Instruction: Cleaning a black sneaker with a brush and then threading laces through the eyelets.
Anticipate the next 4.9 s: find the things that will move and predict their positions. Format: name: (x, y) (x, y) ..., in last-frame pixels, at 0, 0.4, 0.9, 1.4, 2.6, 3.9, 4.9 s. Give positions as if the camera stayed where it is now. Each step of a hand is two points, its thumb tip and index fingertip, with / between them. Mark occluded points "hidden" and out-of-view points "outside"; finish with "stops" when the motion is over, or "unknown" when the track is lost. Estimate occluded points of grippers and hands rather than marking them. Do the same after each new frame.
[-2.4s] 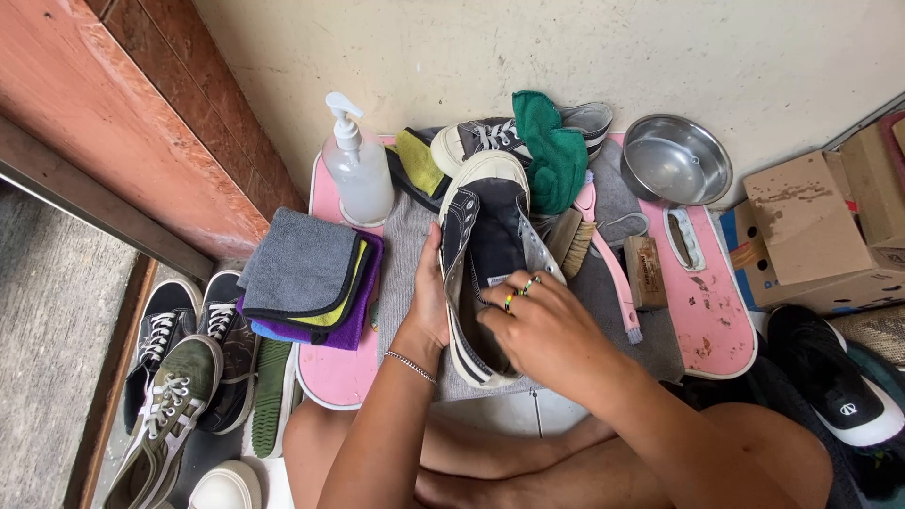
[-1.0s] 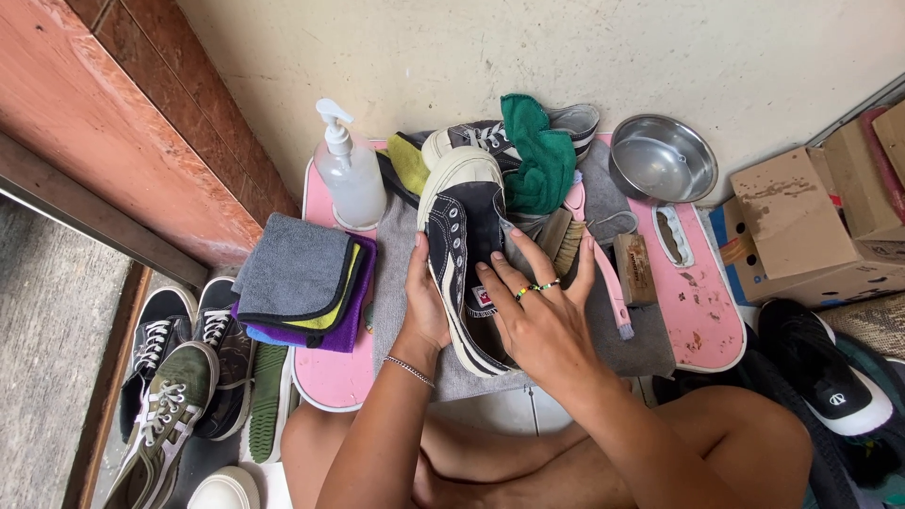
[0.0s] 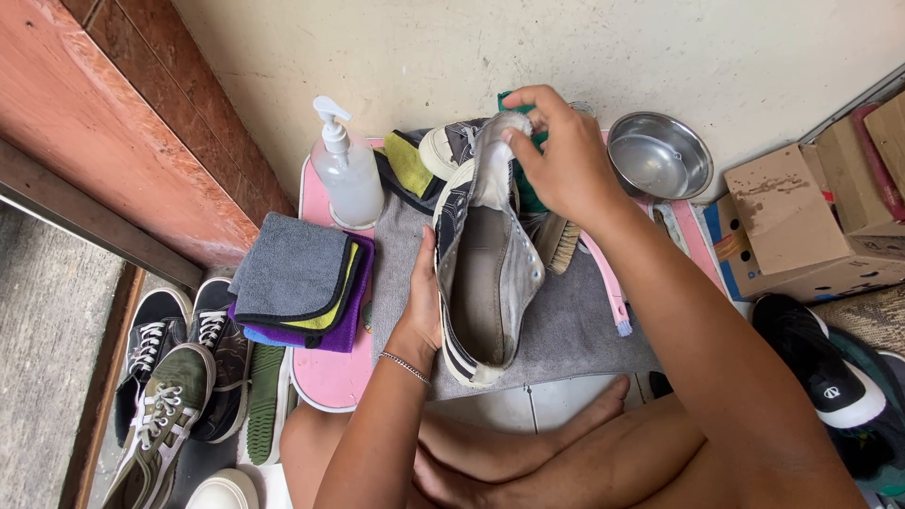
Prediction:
black sneaker with cream toe cap and side stripe: (484, 269) (471, 248) (489, 257) (475, 255) (450, 243) (478, 254) (480, 255)
left hand: (427, 230)/(484, 233) (411, 226)/(480, 225) (470, 274)/(483, 260) (429, 252)/(455, 244) (377, 233)/(434, 220) (421, 240)/(465, 242) (457, 271)/(478, 271)
right hand: (512, 137)/(510, 107) (641, 215)/(656, 167) (680, 272)/(685, 261) (533, 330)/(524, 312) (563, 210)/(585, 175) (505, 196)/(493, 128) (538, 308)/(539, 284)

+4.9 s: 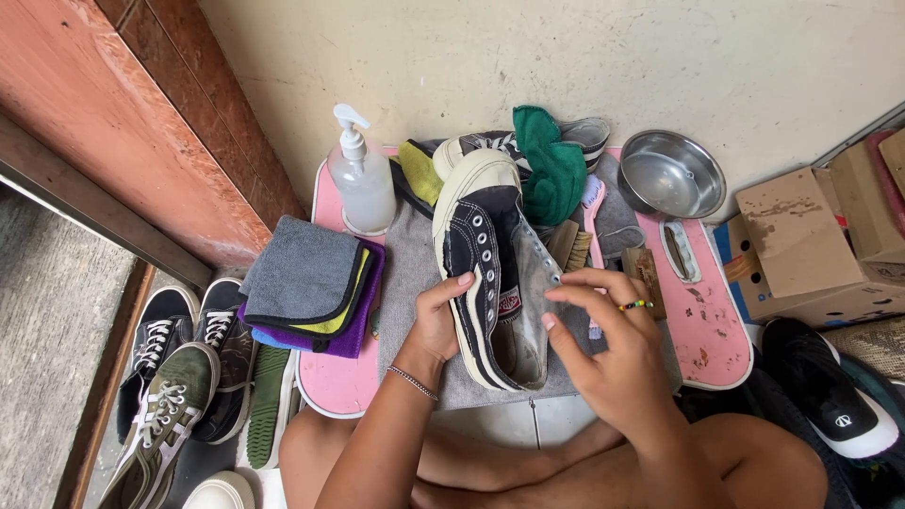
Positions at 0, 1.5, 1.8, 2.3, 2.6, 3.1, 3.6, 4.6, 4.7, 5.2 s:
left hand: (466, 281)/(486, 281) (465, 299)/(488, 286) (445, 270)/(471, 274) (448, 273)/(474, 271) (484, 313)/(499, 287) (484, 318)/(499, 286) (482, 315)/(499, 283) (481, 304)/(493, 275) (475, 285)/(495, 269) (451, 263)/(488, 260)
right hand: (549, 323)/(551, 298) (594, 307)/(606, 285) (504, 337)/(517, 262) (489, 352)/(487, 309) (483, 339)/(529, 263) (507, 324)/(526, 277) (509, 320)/(524, 278) (522, 337)/(530, 281) (525, 331)/(535, 281) (536, 342)/(529, 324)

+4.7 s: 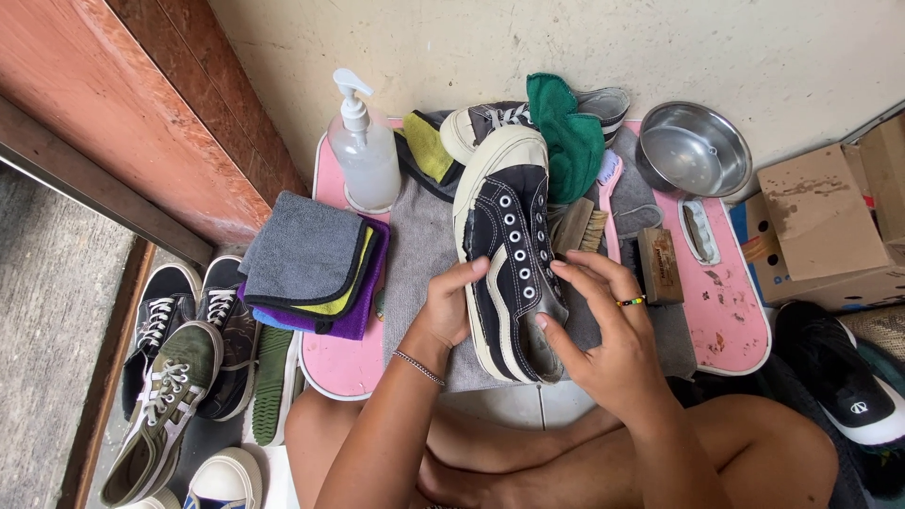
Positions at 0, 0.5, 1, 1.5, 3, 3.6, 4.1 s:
black sneaker with cream toe cap and side stripe: (506, 252) (499, 251) (480, 277) (443, 304) (479, 242) (479, 255) (479, 255)
light grey shoelace: hidden hidden (543, 217) (543, 217) (567, 152) (567, 237) (579, 114)
left hand: (484, 266)/(505, 249) (459, 243)/(498, 239) (417, 261)/(473, 251) (385, 315)/(424, 282) (521, 331)/(450, 283) (577, 197)/(557, 127) (278, 225)/(301, 245)
right hand: (538, 315)/(551, 263) (550, 326)/(543, 308) (550, 315)/(551, 306) (555, 415)/(555, 373) (613, 79)/(608, 73) (644, 80)/(598, 85) outside

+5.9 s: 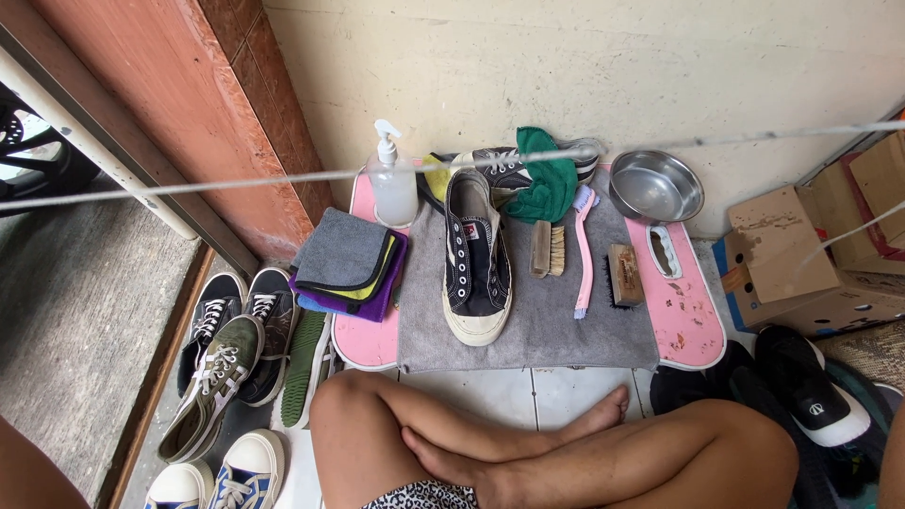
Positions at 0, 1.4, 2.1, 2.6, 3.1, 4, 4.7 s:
light grey shoelace: hidden hidden hidden (472, 367) (477, 371) (466, 365) (468, 288)

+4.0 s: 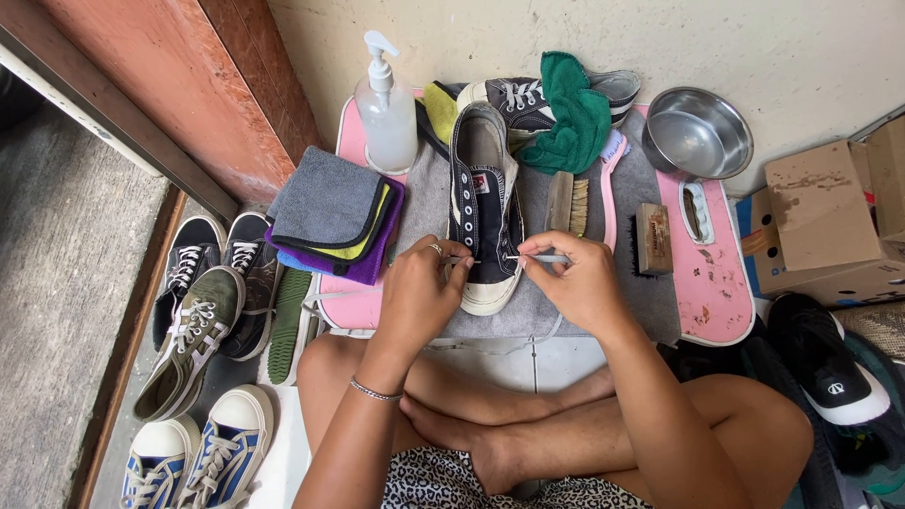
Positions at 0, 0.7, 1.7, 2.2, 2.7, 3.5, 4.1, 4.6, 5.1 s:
black sneaker with cream toe cap and side stripe: (485, 208) (485, 208) (481, 205) (484, 204) (482, 202) (485, 202) (474, 221) (473, 222) (477, 228)
light grey shoelace: (474, 344) (478, 258) (350, 297) (350, 297) (350, 292) (499, 237) (523, 214) (616, 199) (654, 192)
left hand: (468, 267)/(466, 265) (468, 262)/(462, 259) (458, 264)/(467, 234) (461, 259)/(456, 257) (464, 259)/(456, 261) (479, 263)/(485, 235) (506, 261)/(502, 247) (500, 263)/(498, 254) (461, 277)/(475, 247)
right hand: (526, 264)/(521, 253) (505, 264)/(504, 256) (496, 257)/(498, 254) (485, 255)/(491, 256) (475, 262)/(478, 258) (527, 211)/(518, 226) (586, 145)/(567, 152) unknown

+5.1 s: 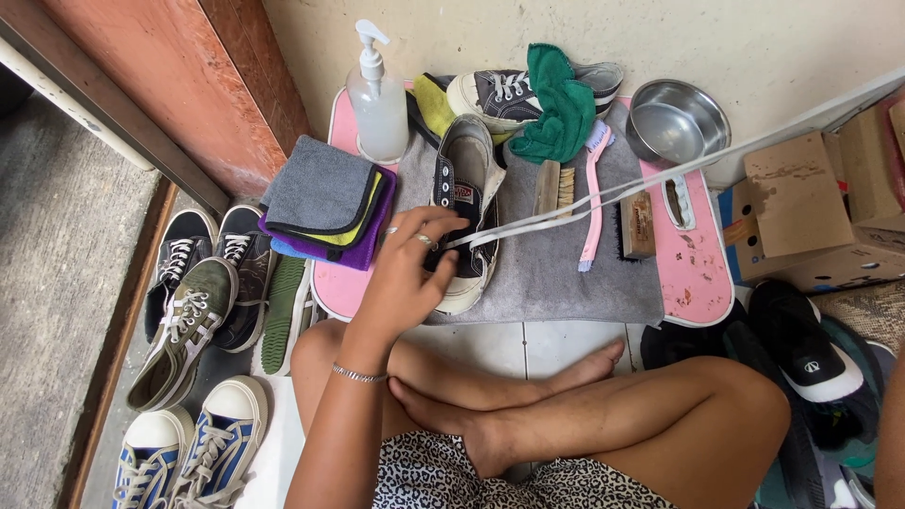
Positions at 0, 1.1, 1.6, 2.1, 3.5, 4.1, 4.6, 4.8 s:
light grey shoelace: (636, 184) (547, 236) (477, 237) (458, 188) (550, 215) (473, 208) (486, 205) (487, 193)
left hand: (452, 257)/(465, 228) (416, 306)/(406, 288) (454, 299)/(425, 262) (468, 302)/(427, 239) (459, 280)/(427, 220) (470, 274)/(430, 214) (463, 245)/(462, 208) (473, 217)/(486, 197)
right hand: (862, 117)/(869, 74) (483, 247)/(485, 250) (471, 214)/(478, 243) (463, 128)/(474, 158) (456, 218)/(468, 224) (468, 192)/(466, 207) (482, 206)/(479, 204) (487, 206)/(483, 203)

